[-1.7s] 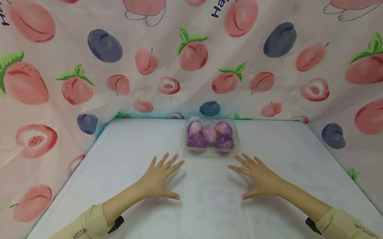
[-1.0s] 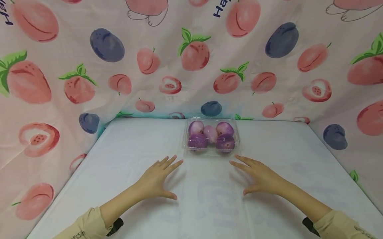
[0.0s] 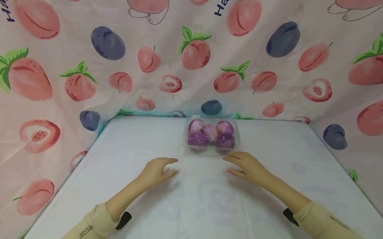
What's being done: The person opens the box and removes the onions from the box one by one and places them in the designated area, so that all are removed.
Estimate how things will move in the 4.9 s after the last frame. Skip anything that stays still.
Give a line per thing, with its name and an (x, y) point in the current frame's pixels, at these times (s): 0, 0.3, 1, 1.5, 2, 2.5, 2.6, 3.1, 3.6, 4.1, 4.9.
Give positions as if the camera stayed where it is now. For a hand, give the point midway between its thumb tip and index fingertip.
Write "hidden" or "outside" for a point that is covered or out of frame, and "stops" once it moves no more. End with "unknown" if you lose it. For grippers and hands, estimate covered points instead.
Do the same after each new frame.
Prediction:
left hand: (179, 166) (178, 157) (178, 142) (184, 142) (184, 143) (185, 143) (184, 144) (184, 143) (183, 144) (183, 144) (185, 147)
right hand: (225, 164) (216, 161) (191, 147) (186, 140) (186, 143) (186, 144) (186, 144) (186, 143) (185, 142) (197, 138) (224, 147)

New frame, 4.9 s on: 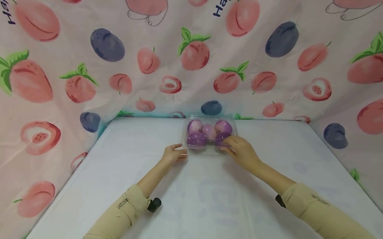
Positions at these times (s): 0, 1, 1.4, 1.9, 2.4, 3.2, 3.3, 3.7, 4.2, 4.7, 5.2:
left hand: (185, 147) (208, 153) (216, 151) (223, 149) (234, 148) (239, 147) (240, 147) (238, 150) (236, 150) (232, 150) (212, 139)
right hand: (224, 147) (239, 148) (238, 148) (237, 147) (237, 148) (242, 146) (242, 145) (237, 141) (237, 137) (239, 133) (241, 130)

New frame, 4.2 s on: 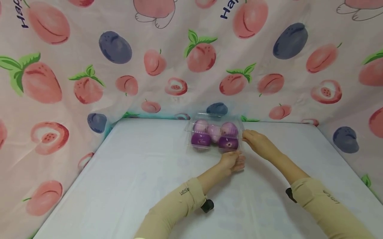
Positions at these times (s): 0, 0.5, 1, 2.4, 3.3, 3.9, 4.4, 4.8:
clear plastic clamshell box: (215, 134) (215, 133) (216, 135) (217, 137) (217, 138) (218, 144) (217, 149) (217, 152)
purple and white onion: (229, 130) (229, 130) (229, 130) (229, 130) (230, 138) (232, 147) (233, 154) (232, 154)
purple onion with cream underside: (228, 143) (228, 143) (228, 143) (228, 143) (230, 152) (232, 162) (234, 170) (232, 168)
left hand: (242, 152) (238, 153) (218, 142) (200, 140) (199, 145) (198, 155) (197, 163) (197, 164)
right hand: (243, 140) (246, 136) (248, 132) (250, 127) (250, 115) (251, 110) (246, 115) (242, 122)

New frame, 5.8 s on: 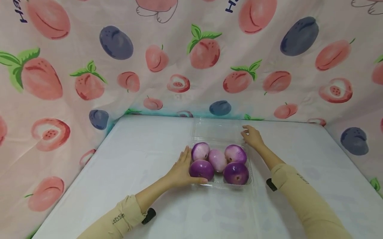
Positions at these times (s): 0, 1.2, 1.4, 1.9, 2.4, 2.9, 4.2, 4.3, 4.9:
purple and white onion: (235, 155) (235, 155) (235, 155) (233, 148) (234, 147) (236, 145) (236, 141) (236, 139) (244, 137)
right hand: (243, 129) (240, 140) (239, 143) (236, 146) (237, 146) (238, 142) (240, 138) (240, 136) (244, 135)

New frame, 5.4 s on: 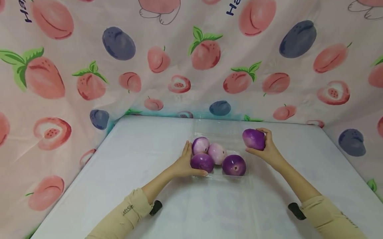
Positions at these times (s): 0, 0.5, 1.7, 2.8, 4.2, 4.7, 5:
right hand: (254, 139) (261, 138) (261, 138) (258, 141) (253, 139) (239, 152) (234, 157)

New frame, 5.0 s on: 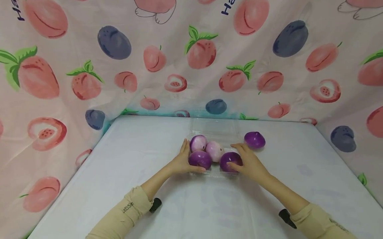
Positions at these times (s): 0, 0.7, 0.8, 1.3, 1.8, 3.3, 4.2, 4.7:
purple onion with cream underside: (231, 162) (230, 162) (230, 162) (230, 162) (230, 161) (237, 154) (253, 144) (264, 141)
right hand: (231, 155) (225, 157) (225, 158) (225, 160) (227, 161) (236, 151) (253, 144) (263, 140)

